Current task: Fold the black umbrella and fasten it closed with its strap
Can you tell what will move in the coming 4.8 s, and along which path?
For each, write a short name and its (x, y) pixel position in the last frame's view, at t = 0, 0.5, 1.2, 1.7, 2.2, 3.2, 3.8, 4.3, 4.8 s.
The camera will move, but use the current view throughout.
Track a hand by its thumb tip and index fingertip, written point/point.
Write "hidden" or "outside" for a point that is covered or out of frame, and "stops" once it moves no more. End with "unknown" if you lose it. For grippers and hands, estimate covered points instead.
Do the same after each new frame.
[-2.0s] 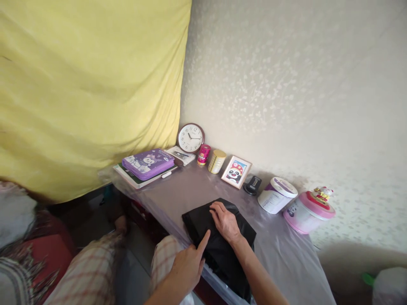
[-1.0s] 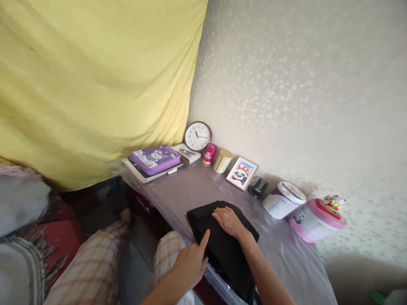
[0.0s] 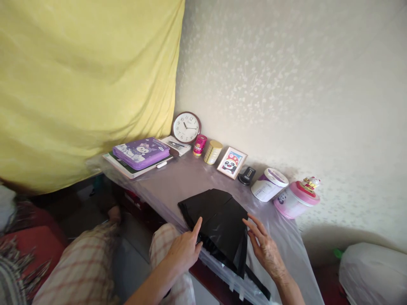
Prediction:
right hand: (252, 233)/(243, 220) (243, 225)/(238, 223) (212, 194)/(209, 192) (208, 196)/(205, 194) (208, 199)/(205, 196) (213, 199)/(209, 198) (209, 202)/(205, 198) (233, 195)/(230, 193) (247, 231)/(239, 219)

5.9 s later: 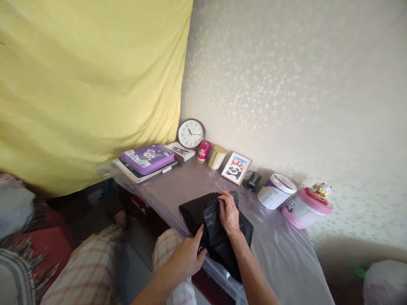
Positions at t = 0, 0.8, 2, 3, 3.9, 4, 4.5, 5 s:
right hand: (222, 201)/(218, 199) (211, 202)/(208, 201) (227, 200)/(224, 195) (236, 206)/(233, 201) (248, 255)/(238, 247) (248, 255)/(239, 249) (245, 228)/(240, 223) (214, 205)/(211, 202)

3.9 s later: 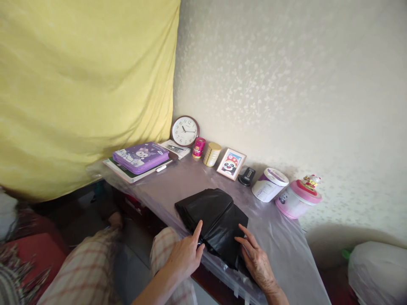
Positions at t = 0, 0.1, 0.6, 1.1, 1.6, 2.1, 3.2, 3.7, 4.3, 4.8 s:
black folding umbrella: (212, 221) (212, 221) (210, 222) (210, 223) (209, 222) (209, 222) (282, 246) (219, 225) (214, 226) (213, 225)
left hand: (201, 244)/(200, 222) (201, 243)/(200, 222) (202, 242)/(199, 221) (202, 244)/(199, 227) (203, 249)/(203, 220) (201, 248)/(205, 224) (226, 274)/(222, 226) (194, 243)/(195, 220) (192, 244)/(194, 220) (191, 245)/(194, 221)
right hand: (244, 246)/(235, 239) (244, 246)/(235, 241) (241, 221)/(235, 217) (210, 200)/(207, 198) (205, 202)/(201, 201) (213, 208)/(209, 206) unknown

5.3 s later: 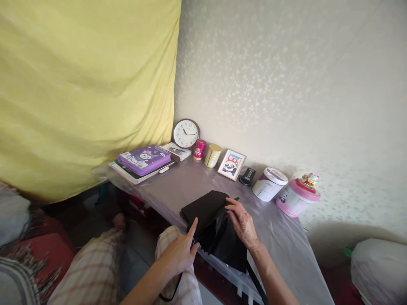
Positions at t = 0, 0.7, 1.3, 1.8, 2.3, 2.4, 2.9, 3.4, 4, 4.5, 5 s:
left hand: (195, 242)/(195, 219) (199, 245)/(198, 224) (198, 246)/(205, 224) (199, 245)/(201, 224) stops
right hand: (231, 212)/(225, 209) (206, 199)/(203, 198) (204, 200)/(201, 200) (209, 215)/(204, 213) (220, 195)/(217, 192) (214, 201)/(211, 196) (205, 212)/(200, 210) (215, 199)/(211, 196) (226, 195)/(222, 193) (251, 240)/(245, 231) (246, 251)/(236, 238)

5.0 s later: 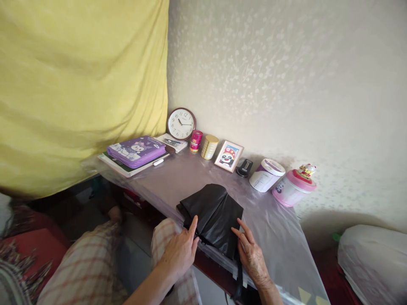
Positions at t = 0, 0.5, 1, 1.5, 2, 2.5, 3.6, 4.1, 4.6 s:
right hand: (242, 241)/(232, 229) (239, 234)/(233, 229) (222, 200)/(217, 197) (200, 192)/(196, 190) (198, 194)/(194, 193) (197, 193)/(194, 193) (207, 196)/(204, 190) (207, 194)/(203, 193) (242, 196)/(238, 195)

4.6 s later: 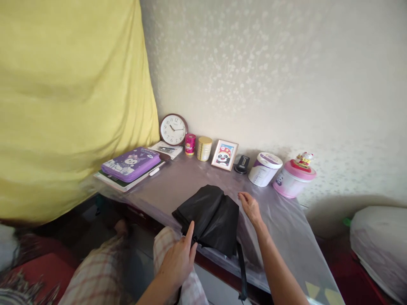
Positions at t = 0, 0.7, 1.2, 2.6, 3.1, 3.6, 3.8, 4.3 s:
right hand: (239, 195)/(236, 194) (240, 214)/(237, 213) (238, 219)/(234, 217) (239, 225)/(239, 222) (231, 209)/(228, 204) (201, 197)/(207, 189) stops

